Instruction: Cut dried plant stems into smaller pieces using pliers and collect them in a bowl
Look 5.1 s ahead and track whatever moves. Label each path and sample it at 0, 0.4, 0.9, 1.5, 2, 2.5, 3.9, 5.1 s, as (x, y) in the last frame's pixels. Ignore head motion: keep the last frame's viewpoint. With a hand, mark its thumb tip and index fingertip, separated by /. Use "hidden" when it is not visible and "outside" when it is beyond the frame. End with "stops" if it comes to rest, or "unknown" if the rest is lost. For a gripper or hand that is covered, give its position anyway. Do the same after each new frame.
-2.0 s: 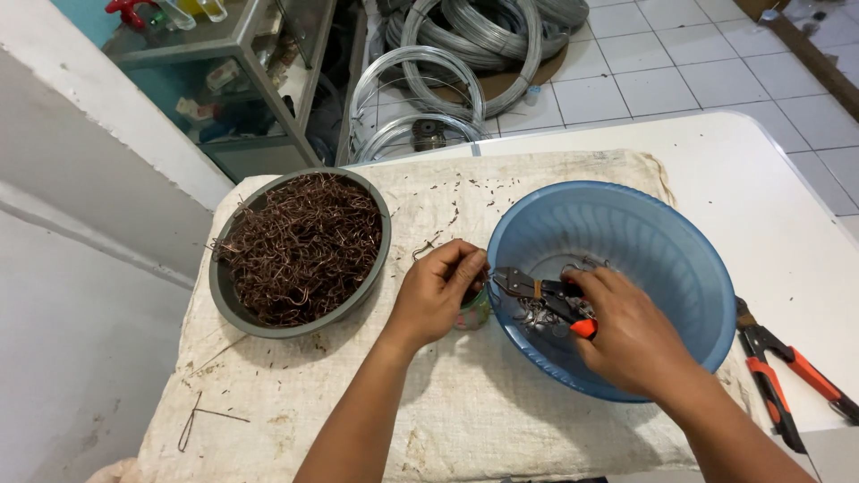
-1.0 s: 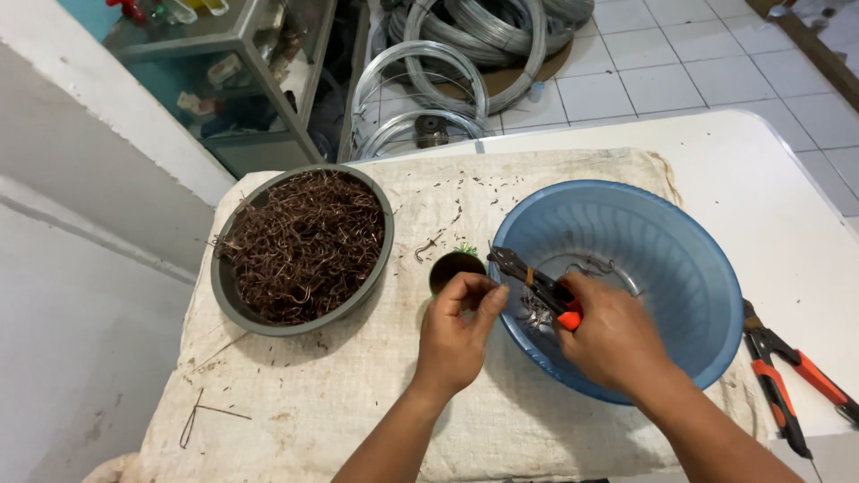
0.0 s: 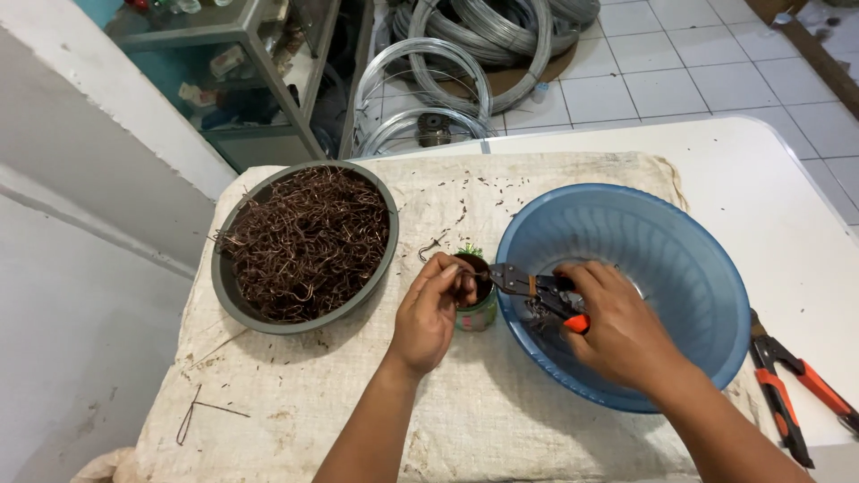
black pliers with orange grips and a rubber band: (533, 284) (521, 282) (501, 300) (538, 282) (618, 268) (604, 273) (598, 281) (531, 296)
thin bent brown stem: (475, 275) (464, 267) (427, 265) (438, 261) hidden hidden hidden hidden
left hand: (451, 267)/(467, 273) (448, 268)/(467, 267) (434, 233)/(462, 273) (466, 225)/(495, 252) (565, 283)/(551, 271) (453, 321)/(464, 314) (443, 286)/(446, 299) (461, 261)/(467, 238)
right hand: (568, 331)/(557, 270) (558, 324)/(552, 279) (526, 328)/(526, 322) (562, 318)/(569, 315) (623, 305)/(628, 294) (613, 313)/(619, 290) (611, 324)/(616, 297) (577, 349)/(565, 289)

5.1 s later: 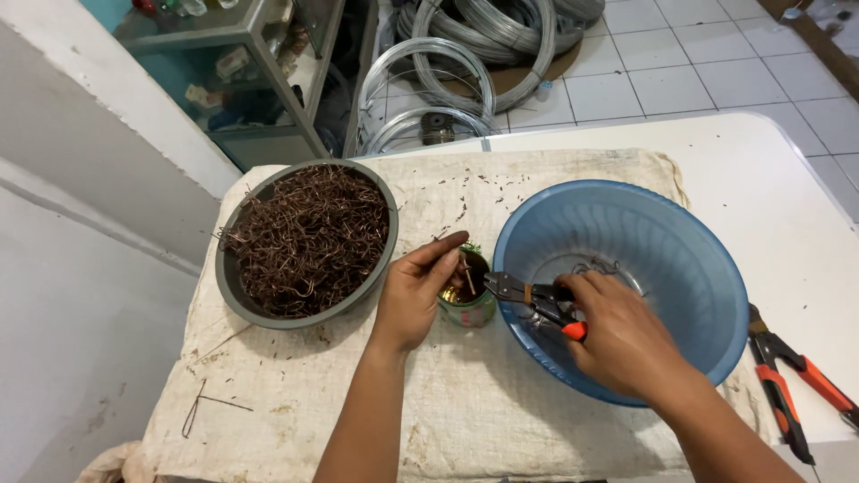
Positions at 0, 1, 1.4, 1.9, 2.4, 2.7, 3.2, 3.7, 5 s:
black pliers with orange grips and a rubber band: (528, 293) (528, 280) (523, 280) (530, 279) (514, 272) (508, 272) (499, 276) (491, 292) (533, 275)
thin bent brown stem: (466, 272) (449, 264) (460, 266) (459, 267) (462, 261) (458, 261) (446, 265) (421, 256) (425, 256)
left hand: (457, 257)/(464, 235) (466, 277)/(453, 256) (463, 277)/(460, 272) (447, 269)/(460, 276) (442, 253)/(458, 278) (445, 251)/(459, 274) (438, 257)/(452, 263) (435, 232)/(452, 275) (447, 225)/(479, 251)
right hand: (573, 345)/(562, 286) (565, 329)/(557, 273) (561, 320)/(551, 277) (569, 323)/(558, 272) (560, 313)/(547, 262) (550, 312)/(536, 259) (543, 308)/(536, 273) (528, 321)/(514, 294) (565, 309)/(557, 295)

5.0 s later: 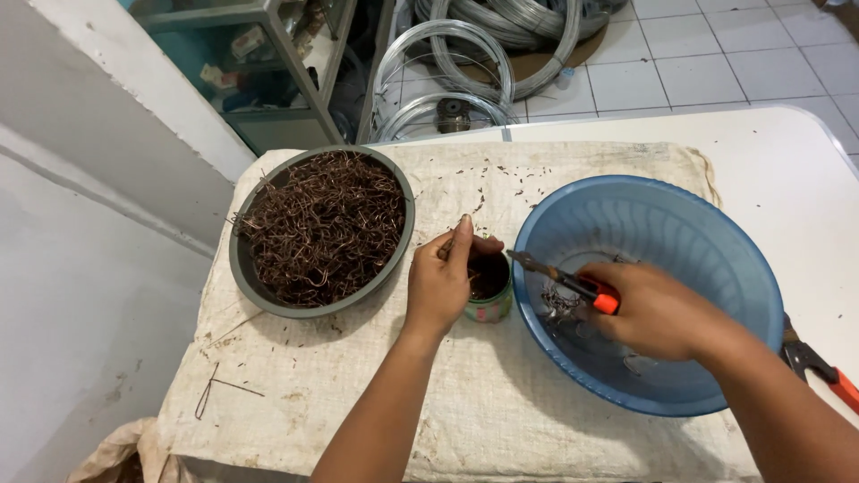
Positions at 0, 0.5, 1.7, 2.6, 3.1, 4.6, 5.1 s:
black pliers with orange grips and a rubber band: (554, 274) (632, 250) (480, 241) (489, 250) (502, 250) (526, 257) (528, 265)
small tangled bunch of brown stems: hidden hidden hidden hidden hidden (406, 281) (418, 308)
left hand: (468, 220)/(500, 248) (594, 302)/(586, 252) (343, 199)/(344, 170) (372, 226)/(353, 188) (364, 226)/(347, 181) (450, 323)/(437, 279) (446, 339)/(449, 311)
right hand: (588, 311)/(579, 296) (649, 301)/(645, 269) (519, 271)/(509, 222) (528, 282)/(514, 229) (541, 282)/(527, 231) (562, 293)/(550, 238) (571, 302)/(553, 247)

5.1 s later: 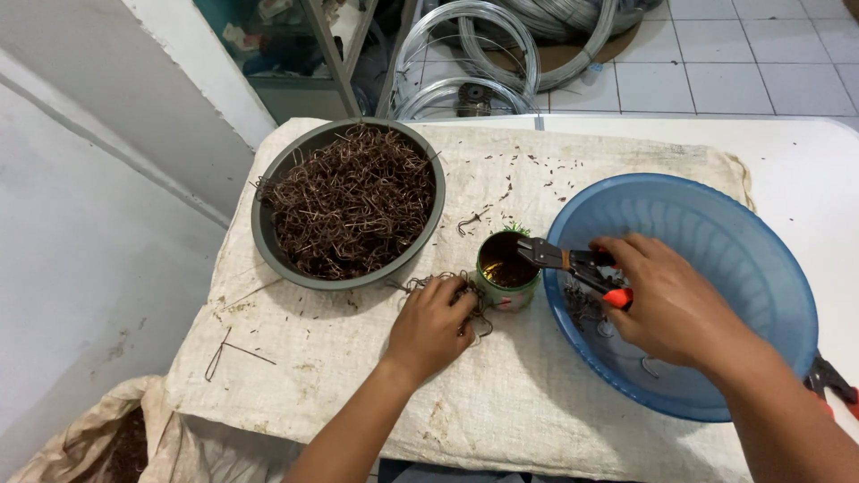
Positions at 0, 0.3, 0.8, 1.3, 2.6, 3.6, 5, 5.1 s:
black pliers with orange grips and a rubber band: (565, 259) (568, 263) (588, 267) (583, 272) (593, 273) (566, 268) (546, 266) (542, 271)
small tangled bunch of brown stems: (450, 293) (444, 299) (485, 302) stops
hooked brown stem: (468, 223) (468, 223) (468, 223) (463, 225) (467, 230) (511, 251) (484, 229) (475, 235)
left hand: (470, 327)/(475, 299) (468, 342)/(463, 273) (448, 260)/(464, 252) (443, 262)/(465, 246) (467, 240)/(464, 229) (486, 250)/(494, 276) (505, 211)/(533, 232) (498, 207)/(521, 248)
right hand: (607, 300)/(594, 243) (609, 308)/(598, 247) (621, 309)/(612, 251) (625, 315)/(614, 254) (636, 325)/(621, 259) (610, 323)/(601, 254) (576, 307)/(570, 282) (573, 313)/(568, 293)

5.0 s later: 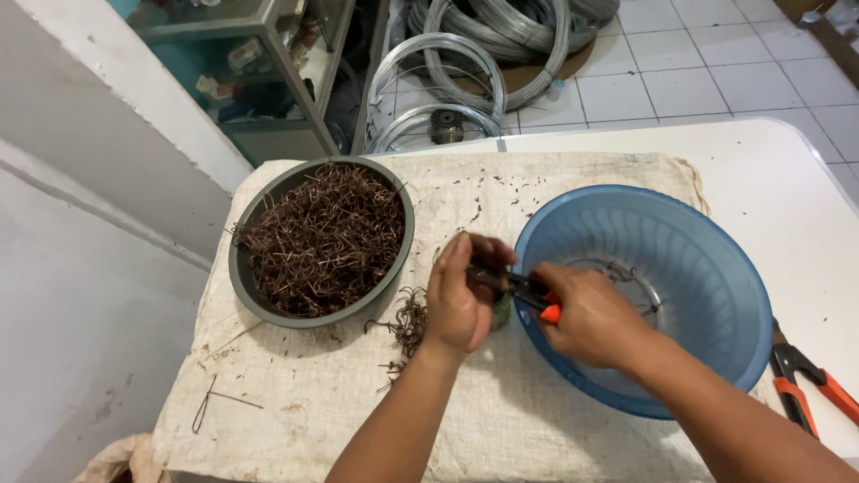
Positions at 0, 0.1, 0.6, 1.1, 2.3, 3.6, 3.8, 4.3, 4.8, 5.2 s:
black pliers with orange grips and a rubber band: (510, 283) (507, 288) (523, 292) (617, 255) (551, 281) (538, 288) (537, 291) (514, 286) (514, 294) (552, 279)
thin bent brown stem: hidden hidden hidden hidden hidden (483, 289) (485, 290) (468, 273) (448, 259) (455, 253)
left hand: (461, 236)/(489, 253) (454, 233)/(479, 270) (450, 221)/(481, 257) (555, 266)/(550, 255) (458, 336)/(450, 331) (472, 279)/(478, 297) (471, 276)/(484, 297) (465, 267)/(490, 273) (457, 229)/(488, 273) (483, 225)/(513, 254)
right hand: (542, 320)/(534, 296) (539, 326)/(534, 307) (552, 330)/(551, 308) (623, 299)/(625, 271) (575, 317)/(576, 273) (588, 323)/(565, 267) (585, 326)/(562, 267) (557, 327)/(547, 286) (540, 330)/(540, 320) (581, 323)/(575, 294)

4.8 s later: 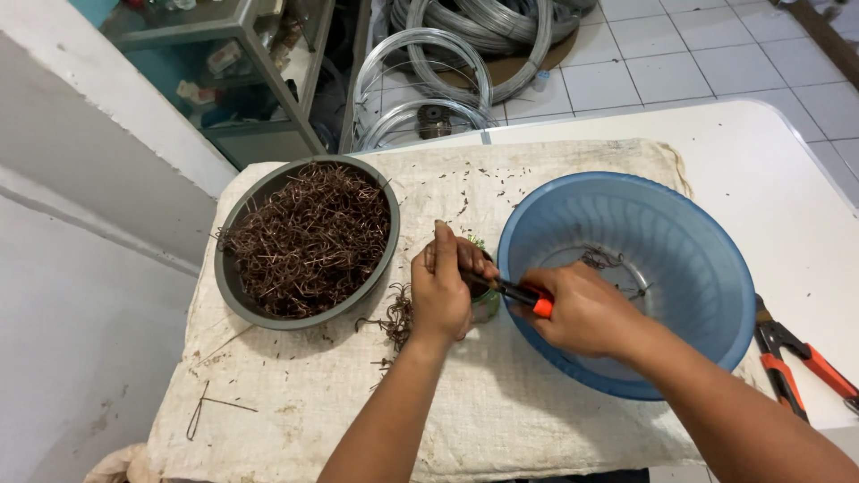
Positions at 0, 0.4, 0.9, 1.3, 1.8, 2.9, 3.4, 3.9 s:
black pliers with orange grips and a rubber band: (498, 284) (536, 268) (603, 243) (570, 268) (534, 279) (530, 288) (529, 291) (519, 285)
thin bent brown stem: hidden hidden hidden hidden hidden (450, 297) (448, 279) (457, 270)
left hand: (437, 222)/(471, 264) (463, 217)/(494, 245) (584, 274)/(572, 236) (453, 278)/(454, 270) (445, 335)/(436, 317) (457, 309)/(439, 309) (431, 274)/(444, 266) (450, 272)/(455, 264)
right hand: (525, 319)/(525, 309) (565, 310)/(559, 282) (610, 283)/(621, 267) (610, 307)/(599, 258) (582, 321)/(567, 266) (583, 332)/(564, 272) (572, 330)/(562, 276) (566, 329)/(551, 269)

